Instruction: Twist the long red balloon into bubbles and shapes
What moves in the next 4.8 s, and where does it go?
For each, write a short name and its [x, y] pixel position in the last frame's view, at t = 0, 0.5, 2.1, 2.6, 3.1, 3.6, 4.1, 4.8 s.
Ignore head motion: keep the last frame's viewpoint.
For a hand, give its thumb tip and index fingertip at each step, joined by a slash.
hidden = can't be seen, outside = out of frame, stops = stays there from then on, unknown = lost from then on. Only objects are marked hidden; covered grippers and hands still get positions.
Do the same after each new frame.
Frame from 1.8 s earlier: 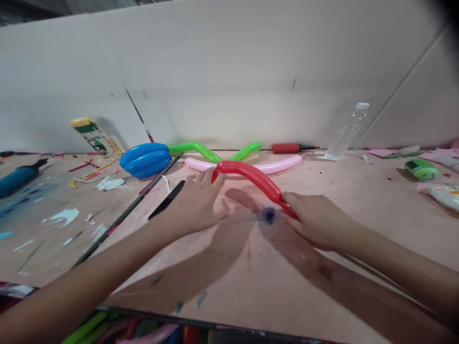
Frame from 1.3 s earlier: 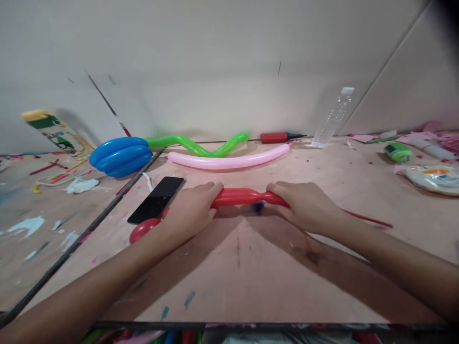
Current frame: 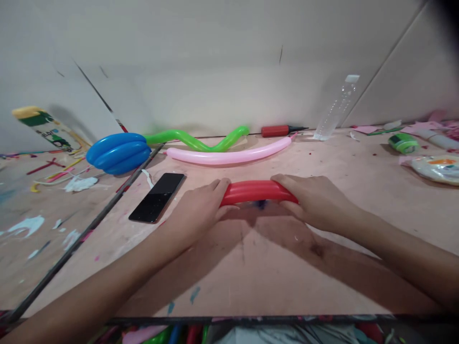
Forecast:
long red balloon: [255, 190] [251, 206] [253, 221] [254, 223] [302, 206] [210, 237] [228, 234] [231, 239]
left hand: [231, 204]/[229, 189] [239, 218]/[243, 199] [248, 231]/[242, 222] [251, 232]/[243, 222] [239, 211]/[231, 201] [245, 185]/[243, 165] [253, 208]/[259, 195] [242, 220]/[243, 210]
right hand: [280, 199]/[273, 192] [264, 219]/[263, 204] [256, 231]/[260, 225] [257, 230]/[260, 225] [322, 238]/[317, 240] [201, 261]/[204, 230] [250, 230]/[247, 206] [259, 243]/[238, 208]

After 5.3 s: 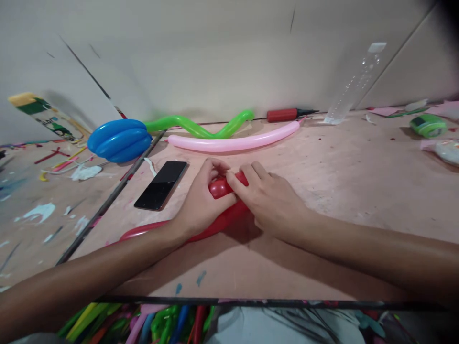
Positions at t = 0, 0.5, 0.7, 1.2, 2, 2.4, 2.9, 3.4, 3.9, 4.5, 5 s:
long red balloon: [224, 221] [228, 222] [226, 227] [251, 215] [237, 225] [235, 227] [239, 219] [234, 216] [233, 218] [239, 226] [240, 227]
left hand: [238, 193]/[229, 174] [251, 197]/[237, 169] [255, 210]/[242, 194] [249, 226]/[254, 237] [237, 235]/[230, 232] [234, 234]/[230, 223] [222, 223]/[228, 226] [201, 227]/[202, 236] [184, 239]/[174, 248] [258, 199]/[252, 180] [260, 209]/[258, 197]
right hand: [258, 197]/[230, 177] [265, 203]/[232, 166] [264, 205]/[242, 162] [255, 224]/[236, 168] [260, 222]/[238, 176] [261, 225]/[235, 181] [266, 218]/[241, 166] [270, 214]/[243, 163] [278, 214]/[246, 163] [279, 206]/[239, 183] [277, 220]/[246, 188]

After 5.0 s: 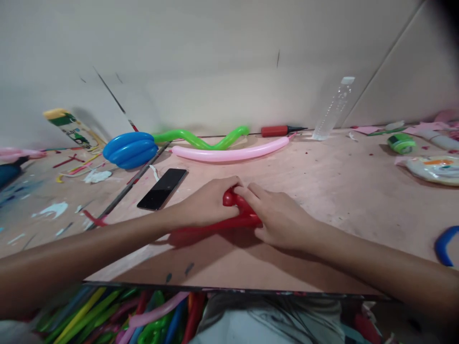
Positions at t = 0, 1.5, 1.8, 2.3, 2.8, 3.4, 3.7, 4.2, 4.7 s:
long red balloon: [226, 225] [238, 202] [242, 207] [232, 203] [222, 219] [231, 214] [235, 233] [237, 218] [218, 194]
left hand: [243, 209]/[244, 200] [239, 211]/[244, 187] [242, 216]/[248, 196] [243, 210]/[234, 186] [240, 208]/[233, 186] [241, 224]/[242, 208] [235, 227]/[246, 225] [237, 220]/[247, 217] [234, 198]/[229, 184]
right hand: [260, 221]/[234, 192] [255, 212]/[241, 193] [253, 217]/[246, 197] [253, 214]/[236, 185] [253, 204]/[236, 183] [254, 216]/[254, 221] [251, 230]/[248, 236] [244, 205]/[253, 230] [250, 211]/[237, 180]

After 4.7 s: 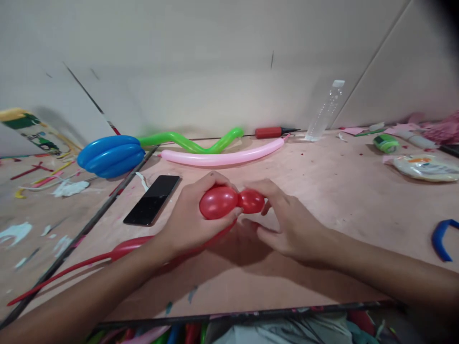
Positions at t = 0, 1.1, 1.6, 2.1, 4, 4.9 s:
long red balloon: [221, 205] [227, 263] [252, 256] [258, 251] [304, 212] [274, 204]
left hand: [240, 208]/[234, 193] [243, 194]/[240, 195] [243, 196]/[239, 189] [248, 195]/[235, 182] [228, 185]/[209, 179] [241, 213]/[241, 198]
right hand: [257, 221]/[242, 189] [254, 233]/[225, 222] [253, 223]/[234, 201] [247, 194]/[245, 176] unknown

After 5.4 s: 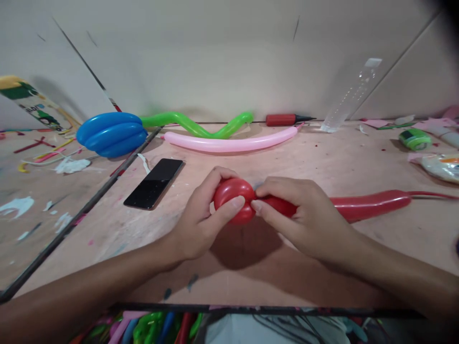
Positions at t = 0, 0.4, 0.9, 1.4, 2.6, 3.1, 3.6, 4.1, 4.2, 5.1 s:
long red balloon: [287, 206] [288, 216] [290, 209] [286, 214] [271, 189] [263, 182] [256, 202] [245, 207] [244, 211] [259, 199]
left hand: [245, 198]/[241, 187] [249, 208]/[245, 192] [249, 210]/[245, 188] [255, 211]/[249, 197] [209, 161]/[203, 163] [188, 145]/[180, 149] [223, 184]/[226, 154] [229, 207]/[235, 203] [235, 212]/[236, 209] [238, 220]/[222, 207]
right hand: [256, 204]/[253, 211] [263, 217]/[254, 202] [258, 211]/[258, 210] [263, 219]/[263, 222] [271, 196]/[277, 204] [297, 201]/[291, 198] [303, 223]/[306, 226] [311, 222]/[314, 229] [302, 225]/[303, 224] [298, 199]/[300, 191]

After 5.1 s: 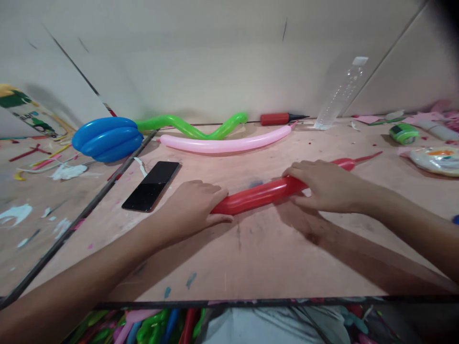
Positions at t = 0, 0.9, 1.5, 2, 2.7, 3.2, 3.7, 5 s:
long red balloon: [255, 197] [303, 206] [258, 178] [291, 198] [291, 195] [291, 192] [290, 191] [282, 261]
left hand: [235, 218]/[219, 206] [232, 218]/[234, 212] [204, 192]/[193, 191] [230, 220]/[229, 204] [230, 214]/[227, 213] [230, 212]/[228, 211] [233, 213]/[228, 210] [241, 180]/[241, 168]
right hand: [292, 196]/[295, 188] [248, 221]/[251, 213] [309, 181]/[309, 179] [248, 217]/[245, 211] [233, 215]/[245, 212] [232, 212]/[243, 211] [235, 216]/[244, 207] [225, 204]/[225, 235]

